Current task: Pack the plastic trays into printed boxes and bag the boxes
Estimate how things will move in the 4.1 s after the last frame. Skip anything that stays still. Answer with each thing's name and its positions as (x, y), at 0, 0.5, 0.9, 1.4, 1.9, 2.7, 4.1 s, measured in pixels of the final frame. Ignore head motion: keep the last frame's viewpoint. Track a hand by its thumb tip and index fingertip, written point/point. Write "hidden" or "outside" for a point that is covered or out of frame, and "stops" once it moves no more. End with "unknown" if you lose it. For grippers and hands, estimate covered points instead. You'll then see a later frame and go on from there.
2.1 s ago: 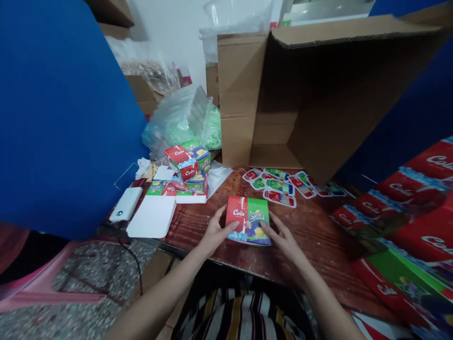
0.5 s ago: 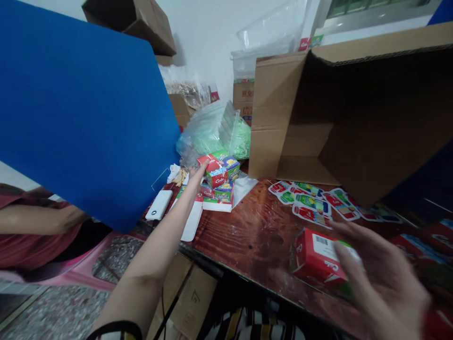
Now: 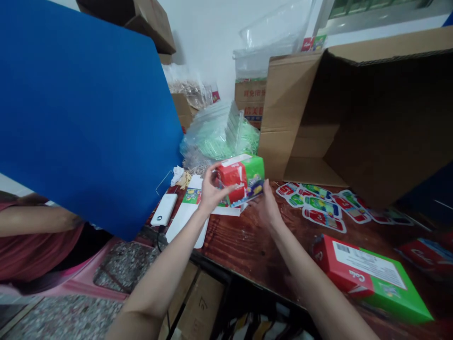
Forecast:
red and green Cola/Sprite box: (241, 180) (260, 237) (270, 240) (270, 240) (270, 240) (263, 239) (276, 250)
red and green Cola/Sprite box: (228, 192) (228, 192) (228, 192) (231, 188) (227, 187) (228, 191) (220, 226)
left hand: (235, 186)/(220, 166) (246, 252)/(242, 225) (218, 189)/(212, 186) (246, 182)/(233, 171) (232, 185)/(220, 176) (230, 190)/(222, 183) (218, 236)/(238, 220)
right hand: (267, 182)/(259, 180) (290, 262)/(286, 253) (296, 273)/(290, 260) (292, 272)/(288, 261) (292, 271)/(287, 260) (258, 258)/(263, 215) (283, 273)/(304, 239)

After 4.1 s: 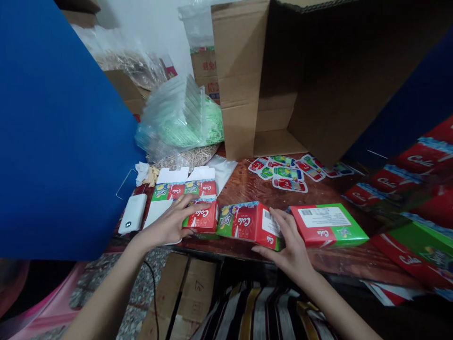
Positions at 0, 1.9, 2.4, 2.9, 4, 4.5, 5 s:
clear plastic bag: hidden (227, 169) (227, 170) (243, 184) (361, 286) outside (392, 334)
left hand: (193, 227)/(209, 206) (231, 183)/(225, 181) (228, 174)/(223, 177) unknown
right hand: (256, 244)/(270, 209) (330, 245)/(345, 225) (330, 244)/(344, 223) (357, 252)/(376, 220) (404, 221)/(389, 211) (433, 273)/(395, 258) outside

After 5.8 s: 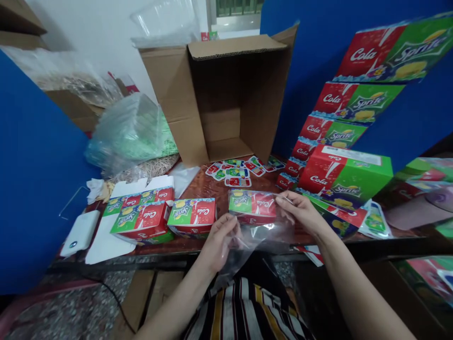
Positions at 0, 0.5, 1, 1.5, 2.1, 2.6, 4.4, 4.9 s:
clear plastic bag: (253, 238) (257, 224) (258, 226) (253, 257) (271, 286) (249, 286) (252, 198) (257, 203)
left hand: (236, 218)/(234, 227) (238, 204)/(234, 214) (234, 204)/(239, 212) (272, 239)/(274, 243) (261, 254)/(255, 256) (259, 255)/(250, 261) unknown
right hand: (278, 200)/(278, 205) (263, 185)/(265, 188) (263, 187)/(263, 191) (267, 254)/(258, 236) (305, 248)/(293, 251) (282, 238)/(267, 245) (269, 190)/(273, 188) (271, 191)/(275, 192)

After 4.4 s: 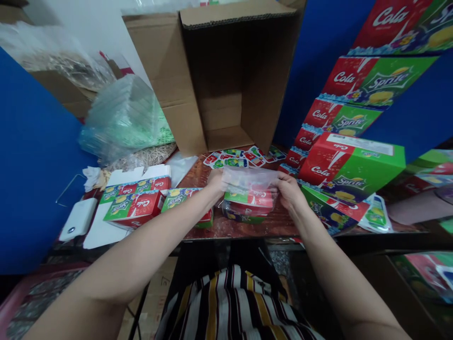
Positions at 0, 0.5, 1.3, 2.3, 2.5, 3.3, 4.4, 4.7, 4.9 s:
red and green Cola/Sprite box: (248, 201) (248, 201) (248, 201) (258, 204) (259, 203) (260, 205) (258, 201) stops
clear plastic bag: (249, 189) (254, 194) (262, 205) (260, 202) (260, 201) (255, 209) (254, 180) stops
right hand: (267, 180)/(271, 179) (269, 182)/(274, 183) (285, 202)/(284, 189) (281, 222)/(287, 199) (279, 222)/(287, 199) (275, 225)/(283, 202) (291, 184)/(304, 163) (292, 199)/(294, 183) (296, 208)/(284, 191)

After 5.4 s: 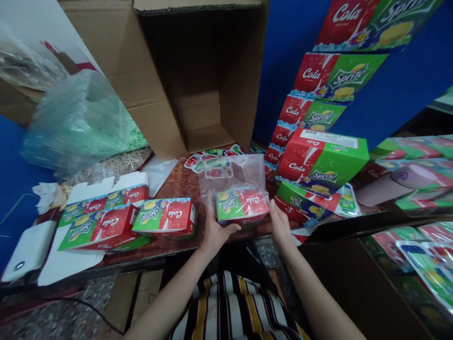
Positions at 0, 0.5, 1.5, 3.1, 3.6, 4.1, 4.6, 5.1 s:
clear plastic bag: (234, 187) (234, 188) (238, 192) (238, 198) (239, 197) (241, 202) (241, 205) (239, 208)
left hand: (240, 226)/(213, 192) (241, 222)/(216, 193) (238, 234)/(209, 190) (223, 202)/(221, 191) (227, 208)/(216, 185) (227, 218)/(220, 193) (226, 229)/(215, 190) (226, 228)/(217, 192)
right hand: (269, 201)/(258, 197) (262, 200)/(261, 197) (277, 199)/(262, 189) (260, 189)/(259, 192) (261, 190)/(256, 190) (257, 202)/(252, 199) (278, 192)/(259, 187) (264, 199)/(255, 196)

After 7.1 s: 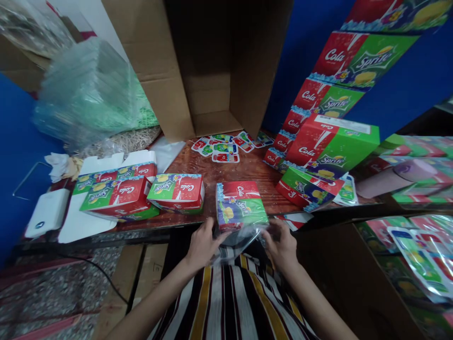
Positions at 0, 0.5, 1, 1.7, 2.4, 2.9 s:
clear plastic bag: (241, 229) (246, 229) (244, 229) (244, 230) (250, 234) (247, 237)
left hand: (227, 233)/(216, 225) (224, 229)/(221, 239) (226, 230)/(217, 238) (226, 227)/(222, 234) (228, 229)/(222, 236) (225, 229)/(222, 241)
right hand: (265, 229)/(267, 224) (277, 232)/(274, 228) (264, 234)/(277, 235) (264, 238)/(258, 244) (262, 243)/(266, 242) (267, 232)/(263, 237)

